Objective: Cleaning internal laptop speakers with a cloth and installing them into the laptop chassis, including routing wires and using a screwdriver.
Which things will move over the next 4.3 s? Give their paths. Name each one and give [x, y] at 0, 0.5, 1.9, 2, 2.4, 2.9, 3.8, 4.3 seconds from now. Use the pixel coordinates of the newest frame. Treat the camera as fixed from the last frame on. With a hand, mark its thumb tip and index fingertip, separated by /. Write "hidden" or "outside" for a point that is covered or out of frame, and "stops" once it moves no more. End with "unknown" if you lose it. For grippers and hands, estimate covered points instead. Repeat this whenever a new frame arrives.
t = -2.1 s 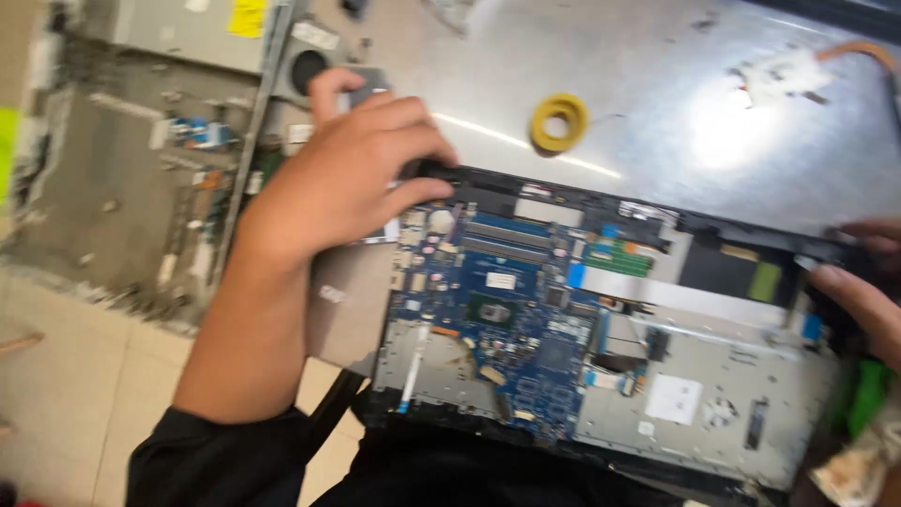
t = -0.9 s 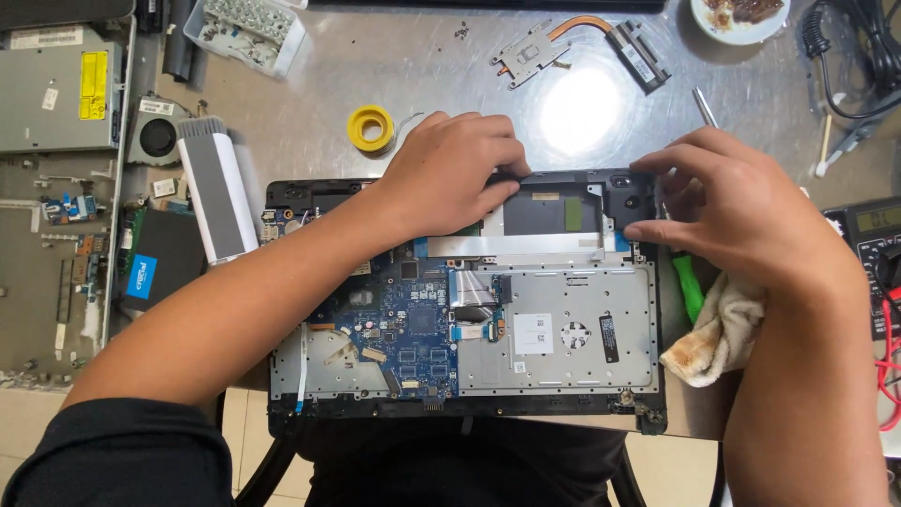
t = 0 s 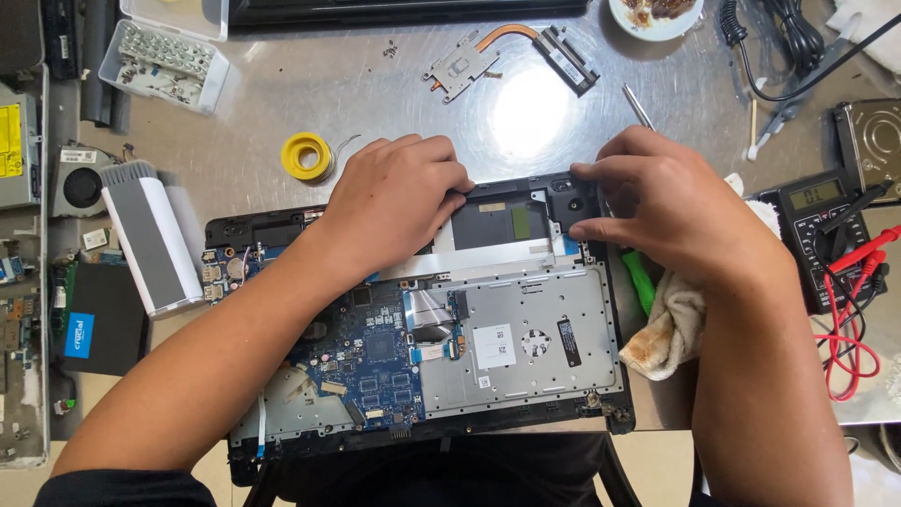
open laptop chassis with blue motherboard: [420, 313] [420, 314] [423, 307] [424, 308] [423, 325] [396, 338] [407, 325] [407, 430]
left hand: [461, 198]/[463, 188] [459, 199]/[460, 191] [539, 290]/[565, 217] [544, 297]/[567, 218] [425, 261]/[408, 156] [177, 413]/[145, 349] outside/[335, 439] outside/[415, 501]
right hand: [578, 238]/[574, 169] [578, 226]/[573, 171] [630, 163]/[631, 137] [632, 144]/[640, 140] [576, 215]/[565, 158] [536, 221]/[512, 184] [452, 219]/[497, 198] [449, 281]/[485, 260]

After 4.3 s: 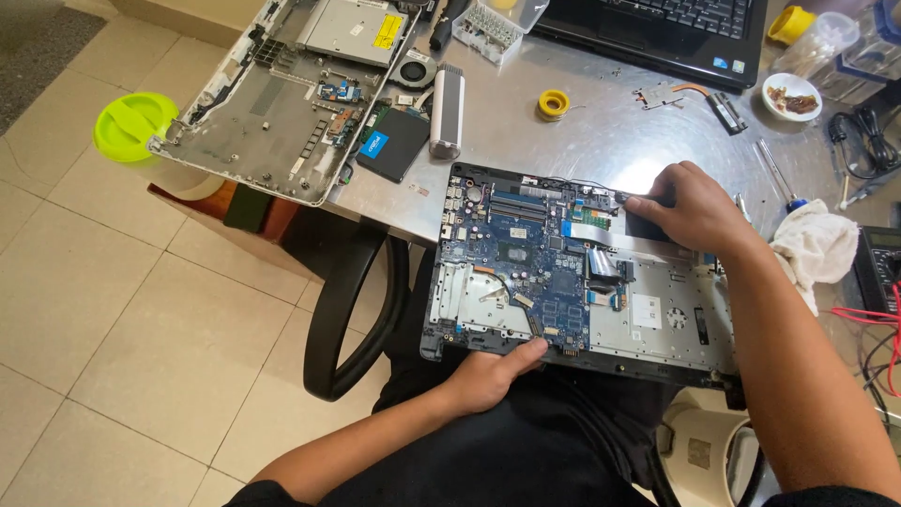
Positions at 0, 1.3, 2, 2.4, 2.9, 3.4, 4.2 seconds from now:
open laptop chassis with blue motherboard: [588, 270] [593, 269] [572, 256] [593, 241] [606, 244] stops
thin black speaker wire: [591, 182] [591, 182] [591, 182] [591, 182] [591, 182] [589, 316] [590, 307]
left hand: [541, 344]/[542, 361] [611, 105]/[598, 112] [657, 168]/[625, 163] [701, 179]/[660, 184] [587, 237]/[599, 217] [553, 289]/[559, 283] [558, 287]/[567, 294]
right hand: [629, 202]/[654, 202] [676, 386]/[678, 353] [588, 359]/[573, 364] [583, 333]/[570, 323] [566, 351]/[551, 330] [605, 301]/[607, 298] [608, 298]/[614, 300]

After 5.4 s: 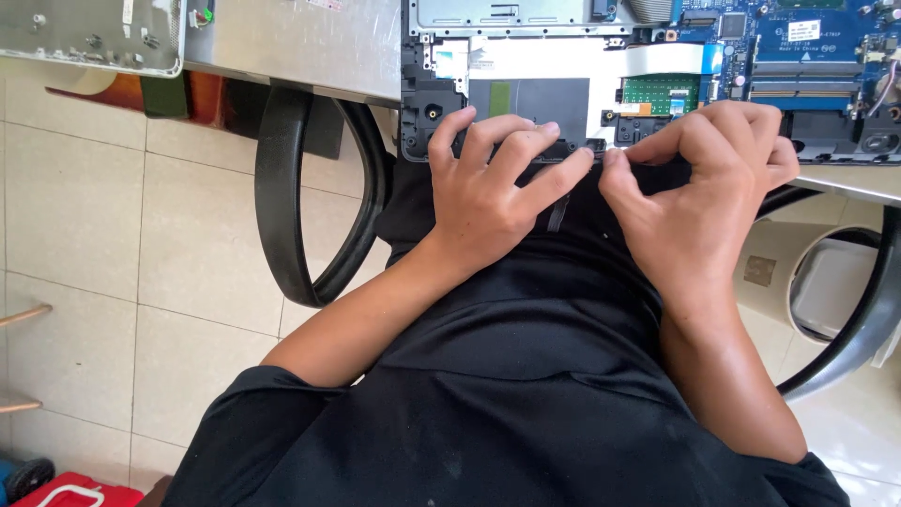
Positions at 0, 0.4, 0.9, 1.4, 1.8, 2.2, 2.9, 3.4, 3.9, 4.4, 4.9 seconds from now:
thin black speaker wire: [608, 155] [603, 157] [602, 161] [599, 161] [595, 159] [595, 159] [593, 159] [592, 161] [595, 161] [600, 159] [642, 159]
left hand: [570, 141]/[585, 154] [562, 140]/[584, 157] [559, 150]/[584, 155] [566, 148]/[586, 158] [563, 149]/[586, 153] [566, 148]/[585, 153] [560, 155]/[583, 153] [554, 150]/[585, 153] [553, 150]/[584, 152] [565, 156]/[588, 155] [577, 157]/[607, 147]
right hand: [613, 149]/[638, 169] [611, 148]/[636, 170] [635, 144]/[611, 154] [622, 151]/[605, 159] [623, 150]/[604, 164] [623, 155]/[602, 166] [604, 162]/[608, 162] [600, 161]/[611, 157] [596, 173]/[609, 161] [604, 166]/[608, 166] [668, 157]/[674, 153]

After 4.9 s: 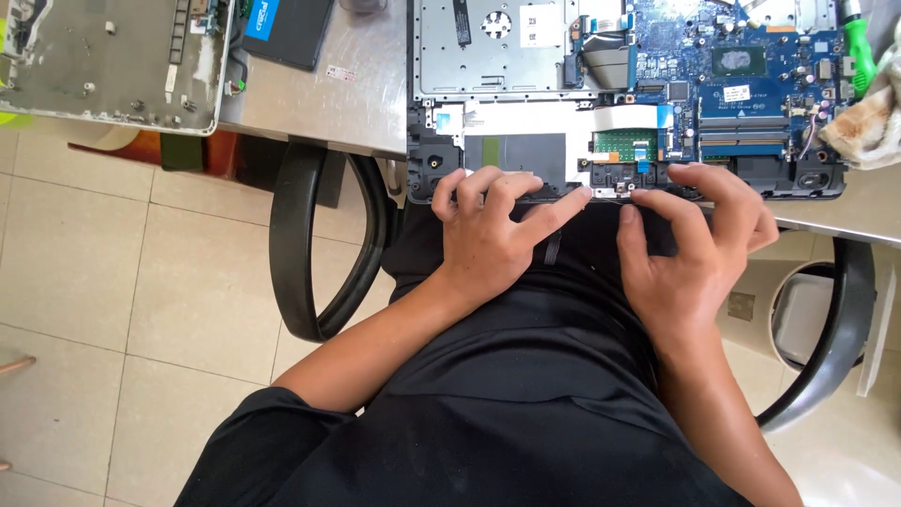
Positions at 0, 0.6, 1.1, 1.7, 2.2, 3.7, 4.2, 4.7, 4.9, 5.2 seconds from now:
thin black speaker wire: [610, 199] [617, 200] [624, 201] [629, 201] [629, 200] [618, 199] [639, 198] [653, 198] stops
left hand: [557, 198]/[582, 190] [576, 219]/[588, 192] [577, 212]/[601, 197] [572, 228]/[611, 202] [579, 232]/[607, 195] [574, 217]/[588, 202] [587, 215]/[602, 197] [606, 235]/[620, 194] [614, 236]/[632, 204] [612, 236]/[631, 199]
right hand: [633, 197]/[638, 193] [637, 193]/[645, 197] [638, 192]/[645, 193] [644, 194]/[649, 198] [646, 194]/[656, 198] [633, 198]/[643, 197] [663, 194]/[690, 196] [674, 196]/[690, 196] [670, 195]/[683, 195] [670, 198]/[680, 196]

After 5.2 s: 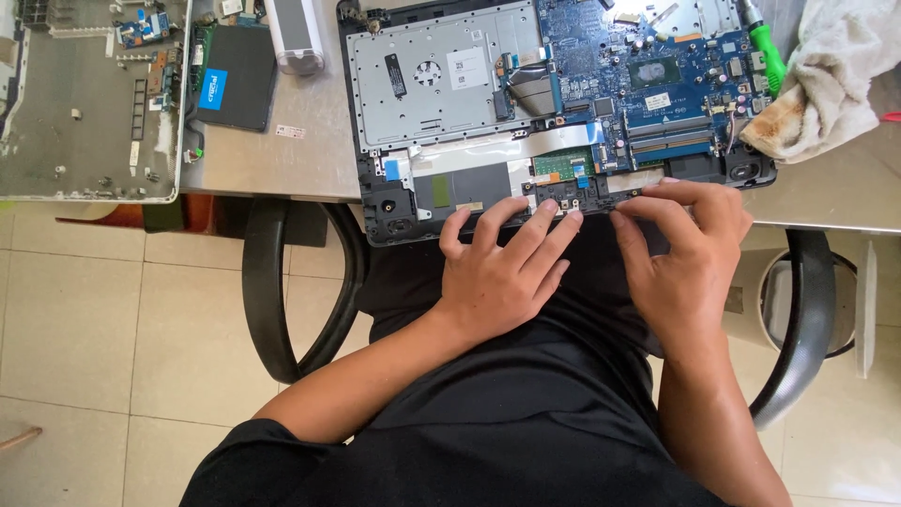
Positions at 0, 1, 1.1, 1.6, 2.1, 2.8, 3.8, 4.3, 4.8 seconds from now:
thin black speaker wire: [600, 211] [605, 205] [605, 206] [604, 203] [609, 210] [596, 212] [572, 216] stops
left hand: [567, 251]/[576, 215] [574, 256]/[594, 213] [575, 253]/[592, 212] [576, 251]/[596, 208] [575, 248]/[596, 207] [567, 256]/[582, 213] [540, 238]/[534, 218] [545, 236]/[559, 214] [543, 237]/[556, 213]
right hand: [615, 207]/[623, 205] [619, 206]/[615, 207] [622, 204]/[613, 209] [632, 198]/[610, 206] [625, 201]/[628, 202] [604, 212]/[607, 195] [600, 206]/[605, 205] [589, 210]/[605, 213] [588, 210]/[601, 209]

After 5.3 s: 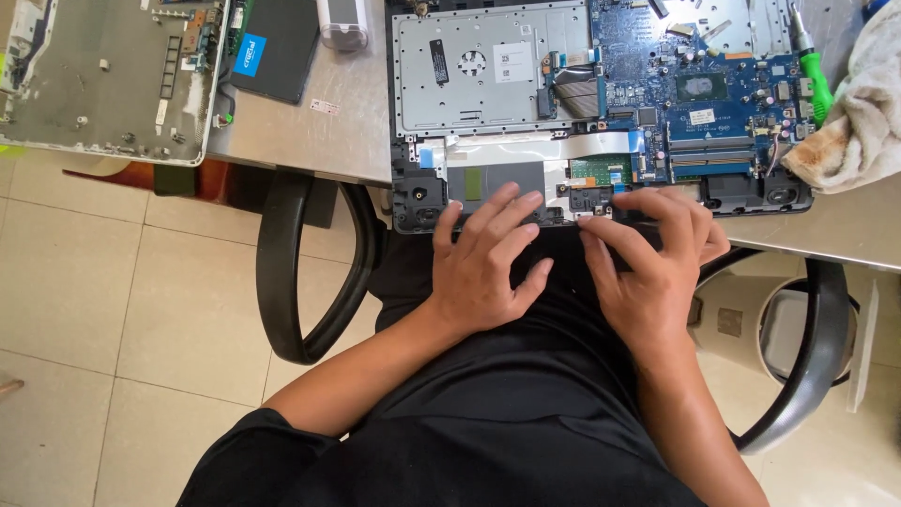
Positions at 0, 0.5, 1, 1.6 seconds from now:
thin black speaker wire: [580, 224] [563, 223] stops
left hand: [549, 255]/[534, 230] [530, 236]/[539, 224] stops

